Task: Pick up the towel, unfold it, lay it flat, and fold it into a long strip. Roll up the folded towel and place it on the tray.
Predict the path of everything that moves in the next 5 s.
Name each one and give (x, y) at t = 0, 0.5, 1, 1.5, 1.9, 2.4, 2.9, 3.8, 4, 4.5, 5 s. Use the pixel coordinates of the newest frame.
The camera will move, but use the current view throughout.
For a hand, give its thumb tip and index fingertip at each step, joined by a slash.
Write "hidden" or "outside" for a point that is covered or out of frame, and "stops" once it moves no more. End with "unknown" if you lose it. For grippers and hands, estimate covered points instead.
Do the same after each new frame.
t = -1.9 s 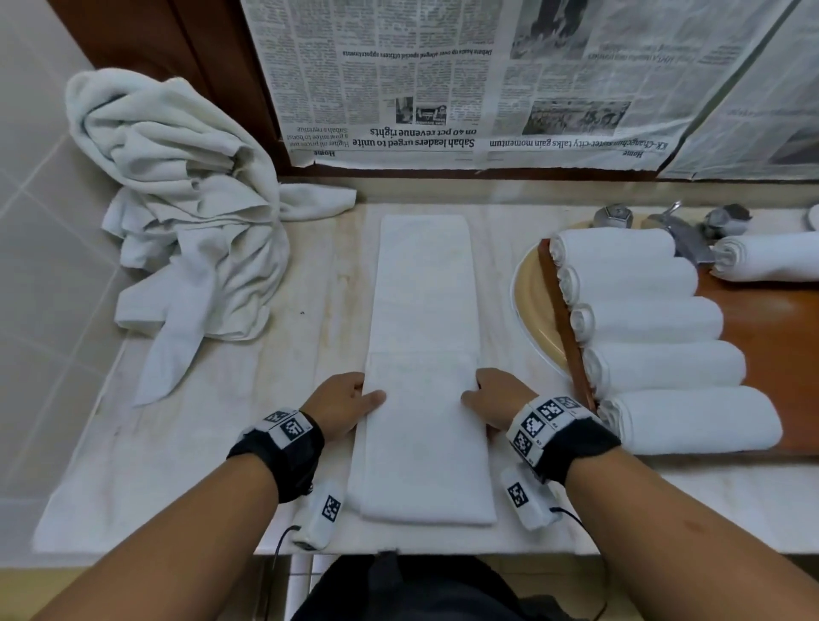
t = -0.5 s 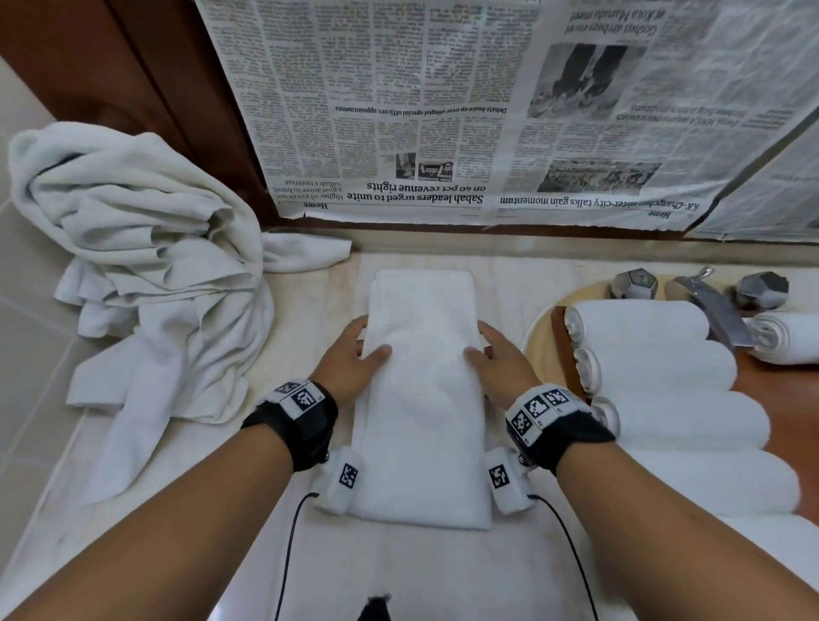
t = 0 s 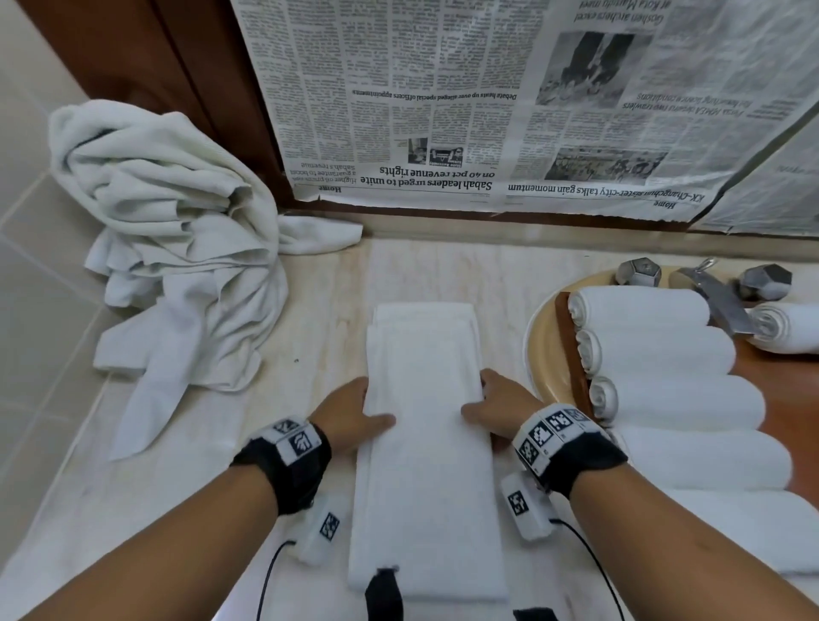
white hand towel: (426, 448) (431, 491) (433, 476) (429, 476) (429, 478) (419, 494) (400, 518) (410, 523) (406, 531) (405, 541) (410, 534)
left hand: (399, 419)/(388, 394) (388, 380)/(373, 382) (378, 345)/(365, 349) (374, 356)/(365, 340) (425, 506)/(424, 476) (399, 610)/(408, 569) outside/(338, 615) outside outside outside outside
right hand: (462, 409)/(471, 397) (461, 390)/(473, 395) (468, 371)/(478, 361) (464, 383)/(467, 363) (460, 479)/(455, 458) (448, 617)/(444, 519) outside/(424, 574) outside outside outside outside

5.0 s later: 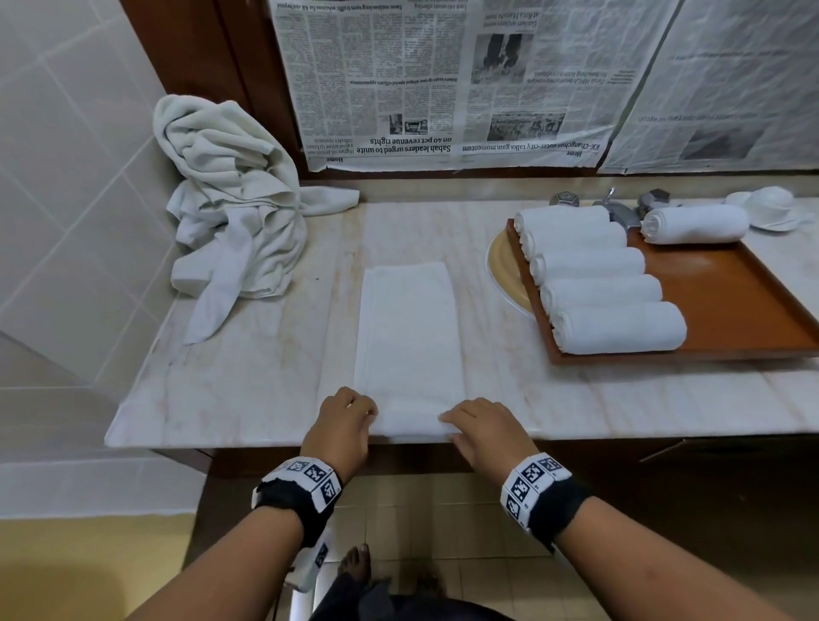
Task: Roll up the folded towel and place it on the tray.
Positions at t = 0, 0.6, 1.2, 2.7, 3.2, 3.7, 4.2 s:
white hand towel: (409, 352) (406, 358) (406, 357) (401, 363) (404, 370) (401, 376) (403, 379)
left hand: (366, 419)/(370, 418) (380, 431)/(369, 423) (374, 408)/(376, 392) (387, 406)/(373, 403) (394, 413)/(377, 378) (395, 401)/(371, 414) (359, 380)/(351, 393)
right hand: (455, 448)/(444, 427) (449, 418)/(444, 408) (443, 426)/(439, 407) (443, 403)/(441, 396) (442, 409)/(437, 396) (443, 402)/(436, 383) (422, 404)/(430, 397)

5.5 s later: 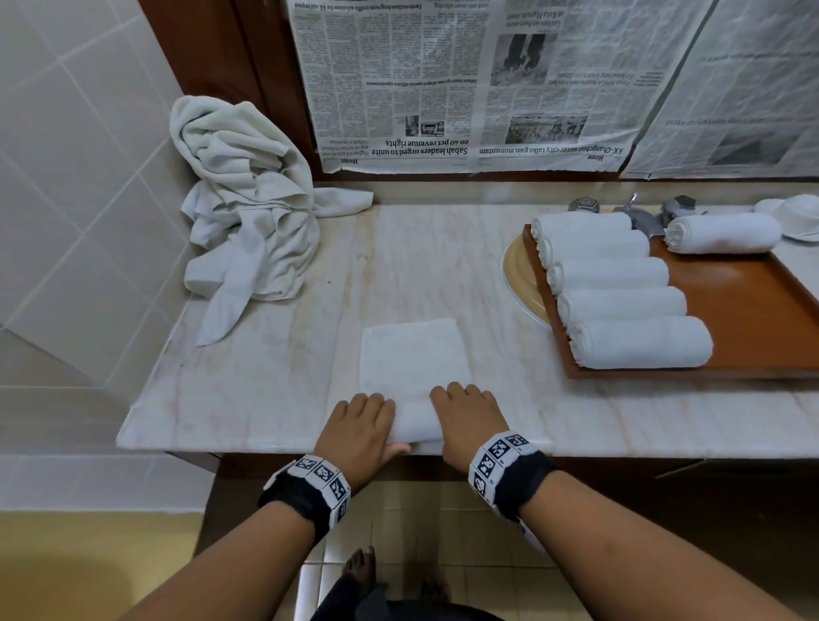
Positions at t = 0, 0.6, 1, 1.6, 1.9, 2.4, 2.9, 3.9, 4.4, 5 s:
white hand towel: (415, 389) (418, 394) (421, 397) (410, 392) (414, 398) (413, 397) (413, 405) (419, 396) (424, 393) (456, 342)
left hand: (409, 443)/(385, 417) (423, 441)/(390, 406) (424, 463)/(394, 422) (431, 427)/(390, 417) (425, 413)/(391, 404) (414, 443)/(389, 406) (407, 472)/(386, 411) (431, 423)/(401, 392) (420, 423)/(405, 377) (436, 353)/(450, 318)
right hand: (447, 436)/(435, 396) (458, 436)/(444, 397) (460, 445)/(446, 408) (454, 441)/(442, 392) (448, 438)/(441, 401) (440, 442)/(429, 387) (415, 437)/(428, 392) (438, 445)/(438, 388) (448, 417)/(433, 367) (486, 366)/(480, 330)

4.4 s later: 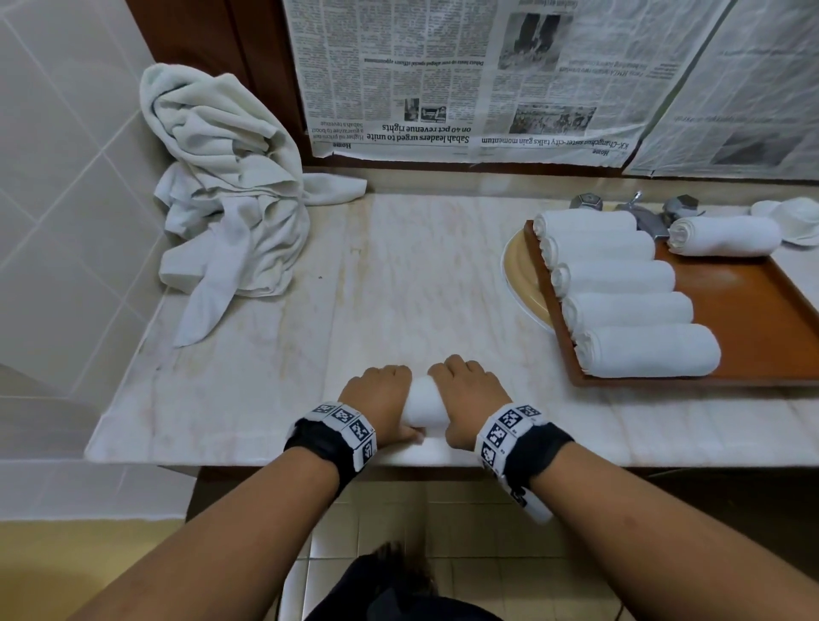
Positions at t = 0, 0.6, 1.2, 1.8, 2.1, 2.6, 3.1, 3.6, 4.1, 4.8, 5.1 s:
white hand towel: (424, 401) (460, 348) outside (765, 249) (747, 270) (758, 260) (754, 256) (750, 257) (749, 255) (739, 260) (734, 261)
left hand: (420, 432)/(404, 382) (438, 360)/(453, 322) (776, 319)/(811, 279) (739, 250)/(747, 226) (725, 262)/(720, 246) (746, 262)/(740, 254) (724, 269)/(725, 240) (722, 264)/(722, 236) (722, 256)/(717, 245) (727, 235)/(674, 239) (709, 231)/(675, 261)
right hand: (450, 426)/(433, 372) (491, 374)/(485, 336) outside (781, 266)/(769, 233) (771, 274)/(752, 254) (761, 277)/(758, 245) (776, 276)/(778, 240) (743, 306)/(722, 289) (778, 272)/(787, 280) (764, 243)/(754, 259) (765, 242)/(758, 254)

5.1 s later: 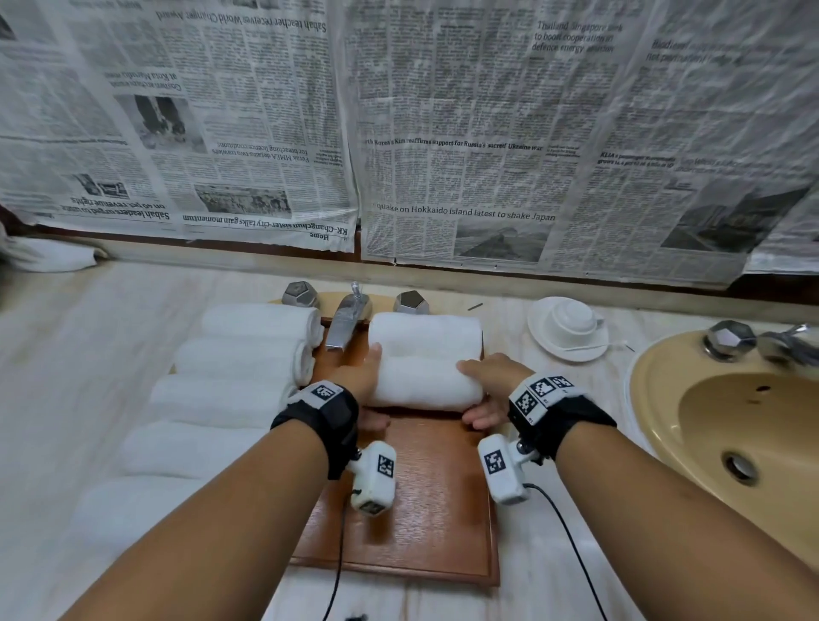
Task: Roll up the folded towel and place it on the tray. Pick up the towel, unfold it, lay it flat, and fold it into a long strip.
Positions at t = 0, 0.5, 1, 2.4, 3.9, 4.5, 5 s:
white hand towel: hidden hidden hidden hidden (44, 264) outside outside
left hand: (384, 345)/(367, 374) (386, 351)/(360, 369) (415, 368)/(371, 361) outside outside outside outside
right hand: (456, 365)/(472, 374) (448, 368)/(472, 370) (446, 363)/(477, 375) outside (25, 260)/(33, 264) outside outside

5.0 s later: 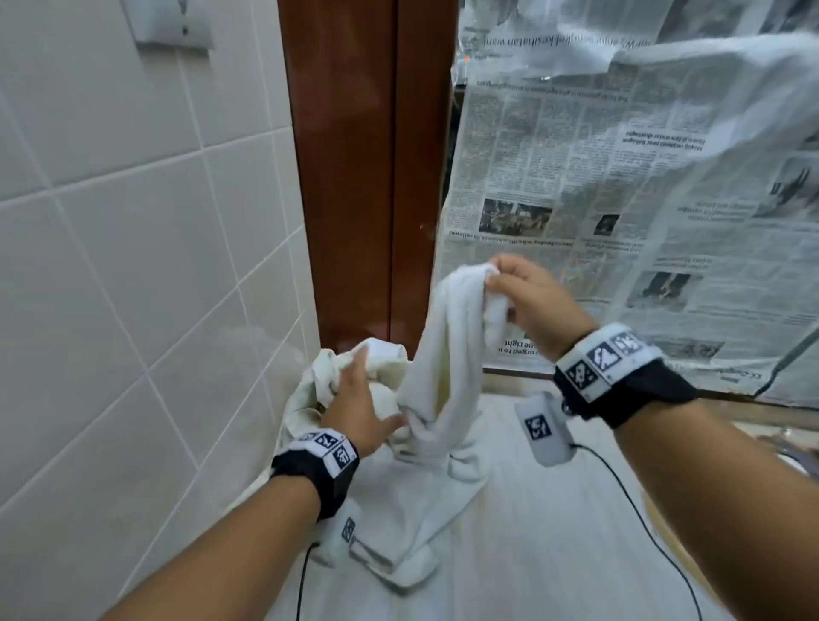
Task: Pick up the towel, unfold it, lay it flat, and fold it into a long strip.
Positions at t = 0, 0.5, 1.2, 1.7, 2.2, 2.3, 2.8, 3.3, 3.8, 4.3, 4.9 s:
pile of white towels: (352, 435) (365, 440) (371, 437) (364, 439) (365, 444) (370, 441) (363, 405) (342, 433) (382, 422) (390, 436) (374, 425)
white hand towel: (448, 378) (443, 468) (502, 395) (454, 469) (500, 451) (520, 432) (384, 498) (394, 521) (401, 447) (401, 447) hidden
white hand towel: hidden hidden hidden hidden hidden hidden hidden (382, 390) (474, 244) (522, 463) (479, 523)
left hand: (410, 414)/(373, 358) (383, 401)/(388, 373) (341, 426)/(328, 395) (362, 450)/(368, 428) (356, 431)/(334, 403) (347, 429)/(336, 383) (324, 420)/(329, 420) (370, 530)/(333, 438) (364, 423)/(354, 375) (409, 531)/(393, 467) (358, 511)/(373, 472)
right hand: (480, 282)/(480, 295) (425, 520)/(441, 433) (552, 343)/(565, 338) (439, 529)/(449, 447) (562, 402)/(571, 389) (571, 383)/(579, 365) (363, 468)/(368, 454) (401, 409)/(405, 398) (556, 186)/(550, 181) (529, 427)/(525, 435) (491, 597)/(499, 559)

